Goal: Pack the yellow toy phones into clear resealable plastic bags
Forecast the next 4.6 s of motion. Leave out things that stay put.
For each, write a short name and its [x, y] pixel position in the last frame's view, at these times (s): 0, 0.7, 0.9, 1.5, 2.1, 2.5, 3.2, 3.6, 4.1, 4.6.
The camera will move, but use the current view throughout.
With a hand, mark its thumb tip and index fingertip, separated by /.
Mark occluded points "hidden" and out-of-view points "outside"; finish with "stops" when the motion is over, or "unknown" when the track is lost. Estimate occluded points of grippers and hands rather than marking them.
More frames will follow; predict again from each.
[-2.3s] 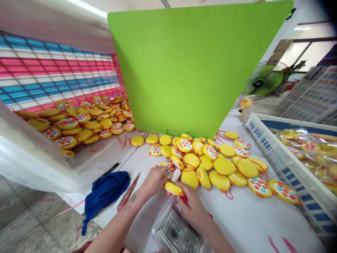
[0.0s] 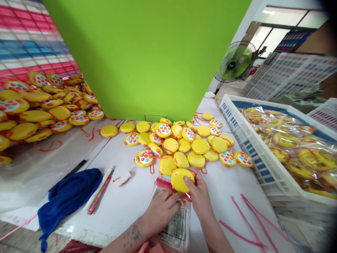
yellow toy phone: [182, 180] [175, 200] [174, 199] [171, 220] [171, 220] [173, 220] [174, 221] stops
clear plastic bag with pink seal: [173, 218] [173, 223] [172, 220] [170, 220] [170, 220] [173, 228] [175, 225] [177, 226] [178, 227] [177, 222]
pink peel-off strip: hidden hidden hidden hidden hidden hidden hidden hidden [173, 188] [189, 189]
left hand: [178, 207]/[181, 204] [175, 197]/[175, 196] [175, 195]/[173, 194] [175, 199]/[175, 196] [166, 191]/[165, 195] [170, 195]/[176, 188] [170, 197]/[176, 194] [171, 197]/[177, 196] [172, 198]/[179, 193] [170, 194]/[175, 194]
right hand: [186, 176]/[188, 170] [183, 185]/[179, 184] [191, 191]/[195, 205] [187, 192]/[186, 180] [183, 195]/[182, 181] [173, 191]/[170, 181] [174, 191]/[173, 189] [178, 189]/[175, 192] [176, 191]/[172, 188] [198, 183]/[196, 182]

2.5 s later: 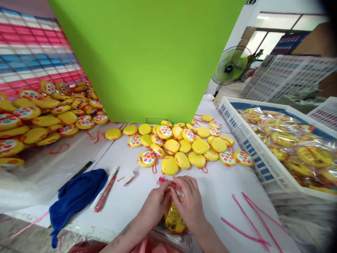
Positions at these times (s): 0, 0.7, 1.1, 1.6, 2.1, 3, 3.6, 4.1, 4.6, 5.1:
yellow toy phone: [175, 216] [177, 217] [178, 218] [179, 219] [178, 218] [175, 212] [175, 209] [265, 148] hidden hidden
yellow toy phone: [182, 160] [182, 160] [182, 160] [182, 160] [182, 160] [182, 160] [182, 160] [182, 160] [180, 163] [187, 174]
clear plastic bag with pink seal: [174, 214] [176, 214] [177, 215] [178, 216] [178, 213] [175, 208] [175, 209] [268, 151] hidden hidden
pink peel-off strip: hidden hidden hidden [175, 182] [190, 184] [227, 200] stops
left hand: [172, 192]/[178, 186] [172, 193]/[178, 191] [173, 194]/[178, 193] [174, 195]/[180, 190] [172, 191]/[177, 191] [166, 187]/[168, 188] [163, 188]/[162, 194] [170, 195]/[171, 184] [175, 197]/[175, 195] [176, 198]/[179, 184]
right hand: [175, 187]/[172, 178] [175, 187]/[174, 186] [180, 185]/[176, 188] [177, 188]/[173, 185] [198, 181]/[196, 180] [185, 191]/[186, 193] [191, 186]/[186, 183] [283, 173]/[299, 166] [182, 171]/[179, 158] [189, 178]/[192, 166]

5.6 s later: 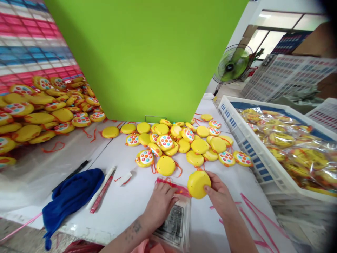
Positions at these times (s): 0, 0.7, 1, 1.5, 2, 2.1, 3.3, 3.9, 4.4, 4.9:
yellow toy phone: [199, 184] [177, 190] [175, 194] [173, 200] [172, 216] [172, 215] [176, 214] [176, 210] [175, 209] hidden
clear plastic bag with pink seal: [174, 217] [174, 221] [173, 221] [171, 217] [170, 212] [171, 211] [176, 210] [175, 208] [174, 208] hidden
left hand: [177, 198]/[178, 189] [178, 202]/[175, 199] [178, 200]/[176, 199] [177, 196]/[174, 196] [163, 187]/[161, 178] [166, 189]/[165, 188] [167, 185]/[168, 186] [165, 186]/[168, 184] [164, 186]/[161, 195] [171, 199]/[172, 195]
right hand: [202, 184]/[201, 172] [181, 185]/[177, 178] [179, 185]/[176, 180] [187, 190]/[184, 180] [189, 186]/[186, 177] [189, 186]/[186, 177] [234, 193]/[227, 185] [191, 191]/[190, 190] [191, 187]/[187, 183] [214, 162]/[216, 155]

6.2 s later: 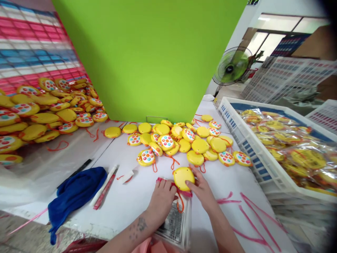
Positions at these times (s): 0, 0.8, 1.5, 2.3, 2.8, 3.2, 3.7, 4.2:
yellow toy phone: [184, 179] [175, 197] [173, 219] [175, 209] [177, 213] stops
clear plastic bag with pink seal: [174, 218] [172, 218] [173, 215] [173, 204] [176, 211] [176, 209] stops
pink peel-off strip: hidden hidden hidden [178, 178] [199, 184] [211, 187] [199, 193] [199, 193]
left hand: [175, 196]/[175, 192] [173, 193]/[175, 194] [174, 193]/[176, 196] [169, 183]/[169, 186] [172, 191]/[176, 182] [169, 186]/[172, 185] [168, 186]/[169, 185] [167, 186]/[169, 185]
right hand: [188, 179]/[190, 165] [180, 185]/[177, 183] [185, 184]/[182, 176] [189, 185]/[186, 175] [175, 183]/[167, 174] [225, 187]/[222, 184] [204, 184]/[202, 179] [203, 182]/[197, 182]

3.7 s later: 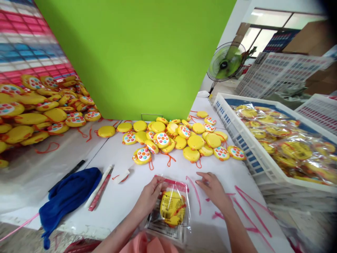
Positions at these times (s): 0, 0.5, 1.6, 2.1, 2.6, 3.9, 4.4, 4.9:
yellow toy phone: [173, 208] [173, 208] [172, 208] [172, 209] [173, 206] [174, 204] [257, 133] hidden
clear plastic bag with pink seal: [172, 204] [173, 205] [172, 205] [172, 205] [172, 204] [174, 202] [257, 134] hidden
pink peel-off strip: [195, 191] [195, 191] hidden hidden [199, 171] [223, 189] stops
left hand: [164, 183]/[166, 182] [164, 184]/[166, 182] [164, 184]/[167, 185] [164, 184]/[167, 183] [163, 184]/[165, 182] [161, 183]/[162, 191] [167, 194]/[170, 186] [169, 190]/[170, 189]
right hand: [200, 180]/[198, 175] [199, 178]/[193, 178] [184, 179]/[181, 180] [182, 179]/[181, 179] [211, 177]/[208, 178] [189, 179]/[185, 178] [243, 160]/[252, 153] [185, 159]/[185, 156]

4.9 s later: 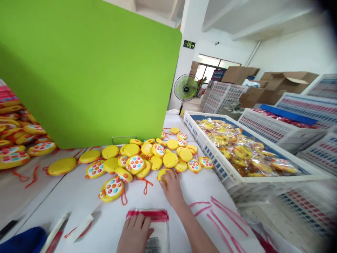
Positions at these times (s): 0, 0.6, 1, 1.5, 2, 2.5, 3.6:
yellow toy phone: [165, 175] [167, 207] [149, 227] outside outside outside outside
clear plastic bag with pink seal: [152, 233] outside outside outside outside [142, 252] outside
left hand: [147, 227]/[149, 224] [147, 227]/[147, 208] [145, 228]/[149, 227] [147, 224]/[150, 230] [129, 223]/[131, 229] [137, 220]/[138, 225] [141, 225]/[147, 229]
right hand: [161, 181]/[161, 178] [169, 196]/[165, 186] [145, 212]/[138, 208] [159, 208]/[153, 204] [144, 219]/[135, 217] [151, 217]/[144, 214] [152, 214]/[147, 206]

